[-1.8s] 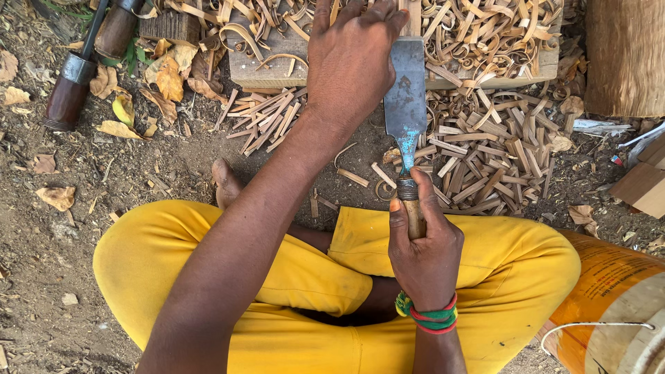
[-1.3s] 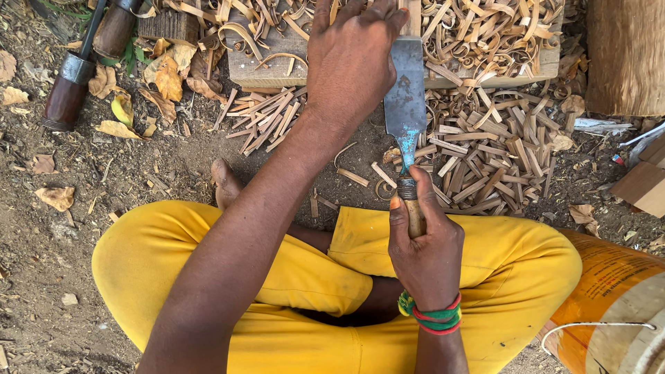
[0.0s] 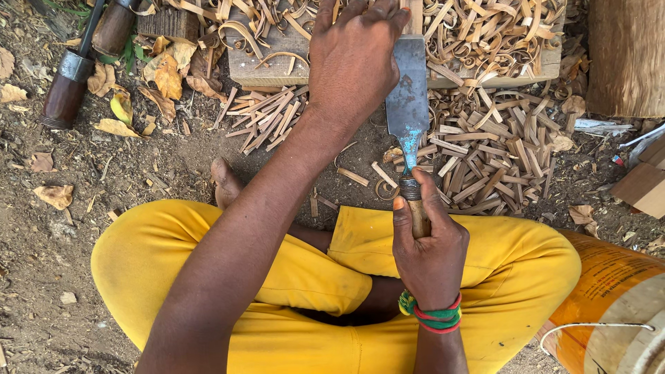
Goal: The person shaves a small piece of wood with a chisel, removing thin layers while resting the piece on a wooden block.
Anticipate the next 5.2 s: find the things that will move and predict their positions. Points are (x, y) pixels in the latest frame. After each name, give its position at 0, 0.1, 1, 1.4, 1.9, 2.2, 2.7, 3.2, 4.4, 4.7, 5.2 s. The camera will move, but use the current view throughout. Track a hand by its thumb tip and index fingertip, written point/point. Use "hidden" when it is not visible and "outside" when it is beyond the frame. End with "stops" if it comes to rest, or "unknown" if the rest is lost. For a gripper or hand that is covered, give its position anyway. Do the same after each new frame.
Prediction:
wide flat chisel with blue-stained blade: (409, 139) (412, 140) (422, 137) (412, 135) (405, 85) (408, 91) (426, 132) (414, 115) (433, 138) (421, 139) (416, 138)
left hand: (375, 46)/(402, 16) (375, 47)/(402, 16) (377, 47)/(399, 13) (421, 131)/(420, 112) (416, 76)/(419, 72) (377, 92)/(411, 56) (358, 26)/outside (396, 72)/(398, 65) (374, 49)/(401, 28) (394, 51)/(402, 19) (378, 47)/(402, 19)
right hand: (397, 199)/(417, 172) (400, 199)/(419, 172) (418, 189)/(429, 163) (406, 193)/(426, 154) (397, 150)/(412, 105) (398, 148)/(409, 114) (412, 194)/(428, 163) (400, 171)/(413, 137) (416, 194)/(436, 162) (410, 200)/(428, 171) (405, 197)/(421, 167)

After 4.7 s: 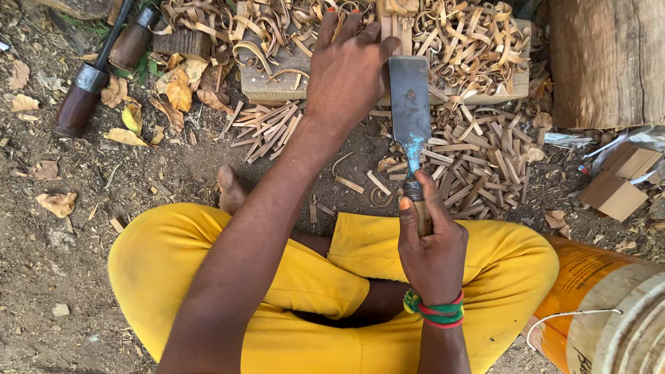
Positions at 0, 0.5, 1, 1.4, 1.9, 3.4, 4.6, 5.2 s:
wide flat chisel with blue-stained blade: (412, 146) (409, 145) (402, 109) (401, 111) (400, 114) (451, 174) (413, 151) (412, 146)
left hand: (386, 70)/(393, 43) (371, 67)/(392, 43) (363, 61)/(385, 28) (350, 49)/(371, 9) (343, 24)/outside (375, 67)/(394, 51) (381, 77)/(392, 44) (368, 67)/(395, 39)
right hand: (405, 202)/(419, 175) (400, 199)/(414, 172) (396, 167)/(407, 132) (389, 166)/(406, 134) (399, 170)/(408, 139) (451, 214)/(448, 188) (404, 205)/(419, 180) (403, 200)/(419, 174)

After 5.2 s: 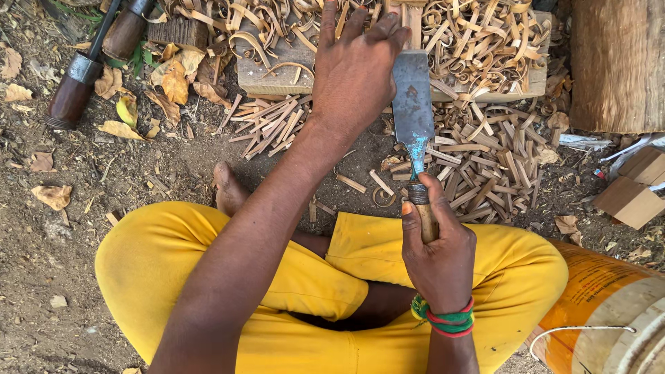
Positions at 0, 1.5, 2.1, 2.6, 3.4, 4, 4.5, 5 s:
wide flat chisel with blue-stained blade: (417, 146) (443, 120) (424, 161) (413, 172) (402, 168) (546, 246) (557, 197) (544, 191)
thin narrow wood strip: (405, 21) (406, 26) (406, 17) (403, 34) (295, 110) hidden hidden hidden
left hand: (373, 60)/(403, 30) (370, 60)/(400, 26) (403, 19)/(414, 2) (406, 30)/(402, 2) (279, 104)/(302, 80) (300, 105)/(307, 85) (379, 156)/(388, 151) (390, 180)/(421, 170)
right hand: (405, 203)/(424, 176) (418, 174)/(435, 140) (409, 208)/(427, 184) (401, 222)/(416, 198) (393, 217)/(408, 192) (500, 256)/(564, 224) (507, 227)/(534, 212) (501, 223)/(528, 210)

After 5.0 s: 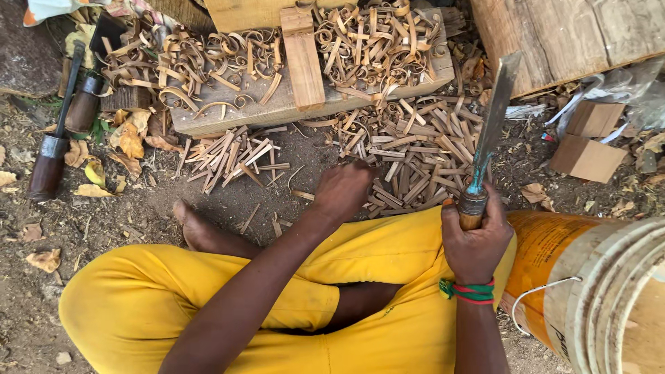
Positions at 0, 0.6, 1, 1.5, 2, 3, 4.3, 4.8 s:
short flat wood slat: hidden hidden hidden hidden (389, 153) (338, 83) hidden hidden
left hand: (350, 186)/(377, 171) (368, 202)/(371, 206) (372, 204)/(376, 207) (376, 202)/(389, 194) (381, 161)/(394, 142) (318, 84)/(325, 67) (375, 185)/(383, 186) (396, 192)/(398, 192)

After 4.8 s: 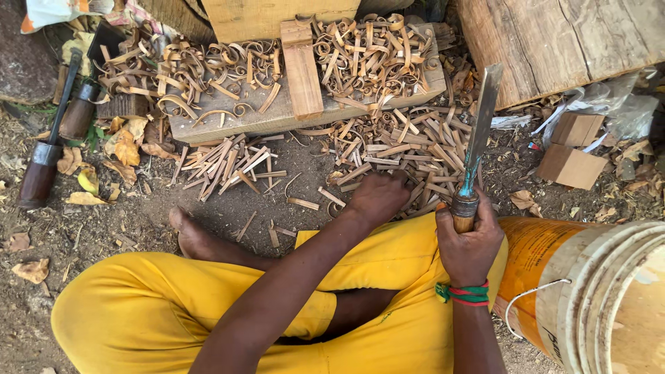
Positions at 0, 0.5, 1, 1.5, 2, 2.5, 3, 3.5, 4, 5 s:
wide flat chisel with blue-stained blade: (472, 166) (472, 165) (477, 158) (476, 159) (473, 163) (471, 162) (471, 166) (448, 171) (390, 182) (377, 182)
small light-brown wood strip: hidden (382, 164) (345, 107) (302, 77) (307, 78) (308, 82) (309, 65) stops
left hand: (390, 200)/(392, 200) (375, 165)/(380, 154) (335, 117)/(327, 81) (297, 92)/(289, 50) (310, 103)/(315, 54) (304, 112)/(317, 93) (299, 104)/(311, 84) (295, 100)/(317, 77) (298, 97)/(314, 74) (301, 95)/(312, 79)
right hand: (442, 206)/(462, 189) (441, 203)/(462, 186) (447, 202)/(464, 185) (447, 205)/(463, 185) (445, 206)/(465, 185) (444, 206)/(464, 185) (443, 208)/(464, 187) (416, 216)/(427, 205) (371, 226)/(384, 203) (364, 224)/(383, 196)

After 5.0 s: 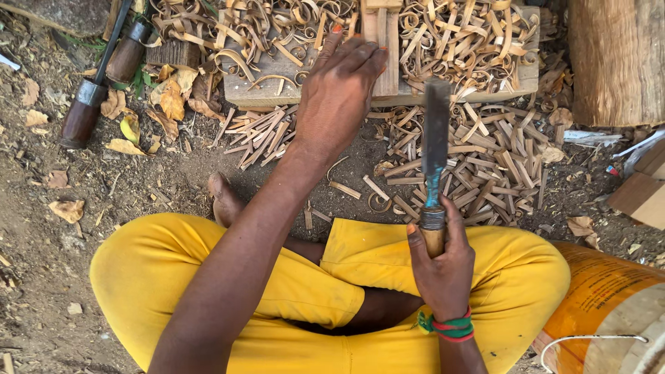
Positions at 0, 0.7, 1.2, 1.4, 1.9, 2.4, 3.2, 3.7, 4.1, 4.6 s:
wide flat chisel with blue-stained blade: (433, 182) (393, 163) (395, 163) (394, 161) (400, 158) (392, 132) (428, 162) (412, 173) (408, 170) (406, 169)
left hand: (367, 70)/(383, 54) (361, 78)/(389, 45) (363, 83)/(390, 46) (361, 76)/(389, 45) (362, 77)/(388, 44) (395, 123)/(400, 89) (355, 59)/(377, 31) (372, 79)/(395, 54) (374, 67)/(385, 46) (378, 66)/(384, 50)
right hand: (410, 224)/(436, 198) (381, 221)/(404, 189) (382, 221)/(404, 188) (381, 218)/(405, 187) (390, 216)/(403, 184) (376, 194)/(397, 159) (412, 211)/(433, 183) (399, 221)/(417, 198) (395, 219)/(412, 196) (392, 217)/(410, 195)

